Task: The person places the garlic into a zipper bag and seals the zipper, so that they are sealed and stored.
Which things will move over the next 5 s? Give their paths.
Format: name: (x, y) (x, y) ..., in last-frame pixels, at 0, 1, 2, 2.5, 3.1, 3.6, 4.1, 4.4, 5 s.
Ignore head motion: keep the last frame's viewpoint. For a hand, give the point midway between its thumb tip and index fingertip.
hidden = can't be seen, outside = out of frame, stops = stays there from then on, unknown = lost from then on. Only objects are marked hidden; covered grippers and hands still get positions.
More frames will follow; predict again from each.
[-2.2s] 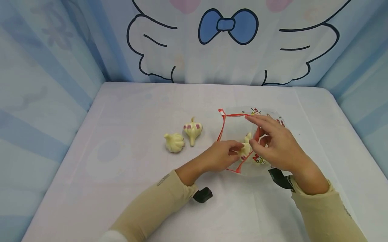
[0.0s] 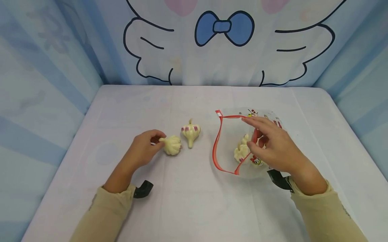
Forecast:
garlic bulb with purple marks: (172, 145) (192, 144) (221, 155) (226, 157) (232, 155) (235, 151) (241, 150) (243, 150) (245, 149)
left hand: (167, 140) (179, 144) (210, 154) (216, 156) (221, 157) (223, 153) (228, 155) (231, 153) (234, 151)

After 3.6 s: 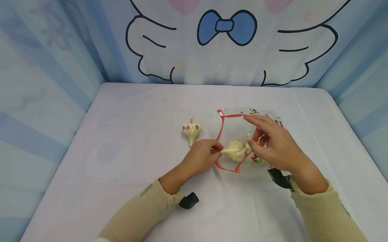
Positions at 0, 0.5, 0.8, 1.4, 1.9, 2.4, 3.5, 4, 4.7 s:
garlic bulb with purple marks: (236, 151) (241, 150) (244, 150) (245, 149) (242, 154) (242, 153) (243, 159) stops
left hand: (223, 153) (229, 154) (231, 153) (235, 150) (237, 149) (239, 149) (244, 155) (240, 153) (212, 141)

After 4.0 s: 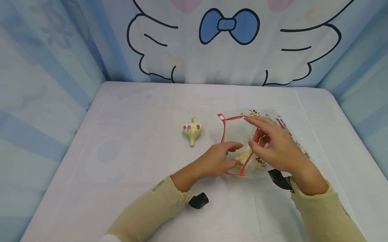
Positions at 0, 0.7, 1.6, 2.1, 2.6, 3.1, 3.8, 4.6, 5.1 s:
garlic bulb with purple marks: (193, 130) (193, 130) (193, 130) (194, 130) (195, 131) (199, 132) (219, 139) (233, 142) (236, 142)
left hand: (242, 153) (213, 141) (195, 127) (195, 129) (193, 130) (197, 132) (216, 139) (230, 142) (233, 143)

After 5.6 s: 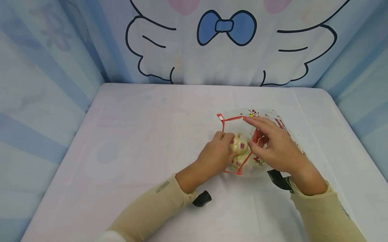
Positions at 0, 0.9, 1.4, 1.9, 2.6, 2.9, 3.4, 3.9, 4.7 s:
left hand: (235, 146) (238, 147) (240, 147) (237, 145) (223, 129) (219, 123) (215, 119) (213, 121) (217, 127)
right hand: (248, 131) (246, 131) (247, 131) (245, 131) (244, 133) (244, 133) (241, 138) (239, 134) (228, 127)

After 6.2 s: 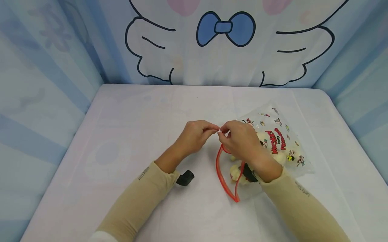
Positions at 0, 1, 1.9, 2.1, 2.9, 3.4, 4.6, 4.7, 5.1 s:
clear cartoon-print bag with red zipper: (264, 149) (250, 139) (241, 131) (241, 129) (239, 126) (239, 124) stops
left hand: (218, 130) (202, 119) (193, 122) (192, 123) (192, 124) (191, 125) (192, 125) (194, 125) (216, 135)
right hand: (221, 133) (231, 138) (239, 139) (242, 140) (251, 147) (259, 151) stops

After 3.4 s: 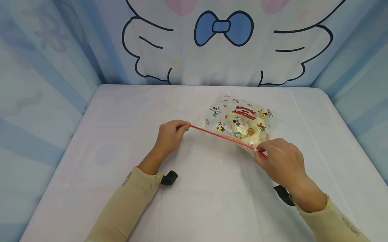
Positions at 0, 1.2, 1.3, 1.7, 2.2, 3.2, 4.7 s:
left hand: (190, 125) (191, 125) (193, 126) (215, 136) (230, 140) (235, 143) (229, 139)
right hand: (258, 151) (258, 153) (259, 153) (259, 152) (256, 151) (250, 148) (269, 158)

